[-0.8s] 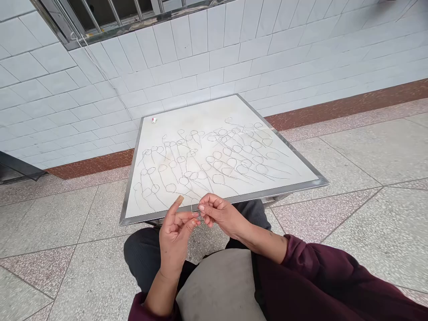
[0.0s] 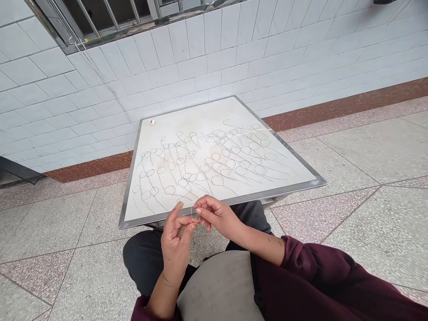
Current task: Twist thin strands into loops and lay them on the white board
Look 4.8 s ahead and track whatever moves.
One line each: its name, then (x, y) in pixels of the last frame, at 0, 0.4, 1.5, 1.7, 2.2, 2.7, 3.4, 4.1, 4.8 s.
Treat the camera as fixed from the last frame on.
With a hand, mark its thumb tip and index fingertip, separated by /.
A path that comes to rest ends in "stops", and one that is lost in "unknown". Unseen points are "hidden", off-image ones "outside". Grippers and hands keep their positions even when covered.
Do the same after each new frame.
thin wire strand: (195, 214) (192, 215) (191, 216) (189, 216) (182, 218) (191, 216) (186, 215) (193, 215) (185, 215)
left hand: (193, 223)/(181, 204) (189, 223)/(180, 207) (191, 222)/(179, 205) (180, 219)/(162, 205) (175, 215)/(160, 204) (185, 217)/(172, 203) (181, 212)/(166, 201) (190, 215)/(177, 201) (183, 212)/(168, 200)
right hand: (195, 211)/(195, 210) (198, 213)/(191, 209) (191, 208)/(185, 207) (192, 213)/(190, 208) (186, 226)/(186, 224) (193, 211)/(188, 212) (189, 220)/(192, 221) (194, 209)/(188, 210) (187, 222)/(189, 219)

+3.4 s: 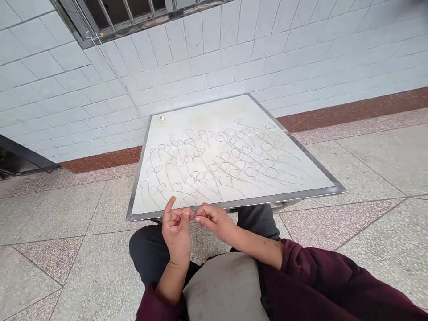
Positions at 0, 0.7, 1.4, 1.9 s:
left hand: (188, 210)/(173, 198) (197, 214)/(184, 198) (190, 210)/(175, 197) (186, 209)/(173, 198)
right hand: (196, 218)/(199, 220) (202, 208)/(195, 208) (194, 220)/(196, 217) (190, 217)/(191, 225)

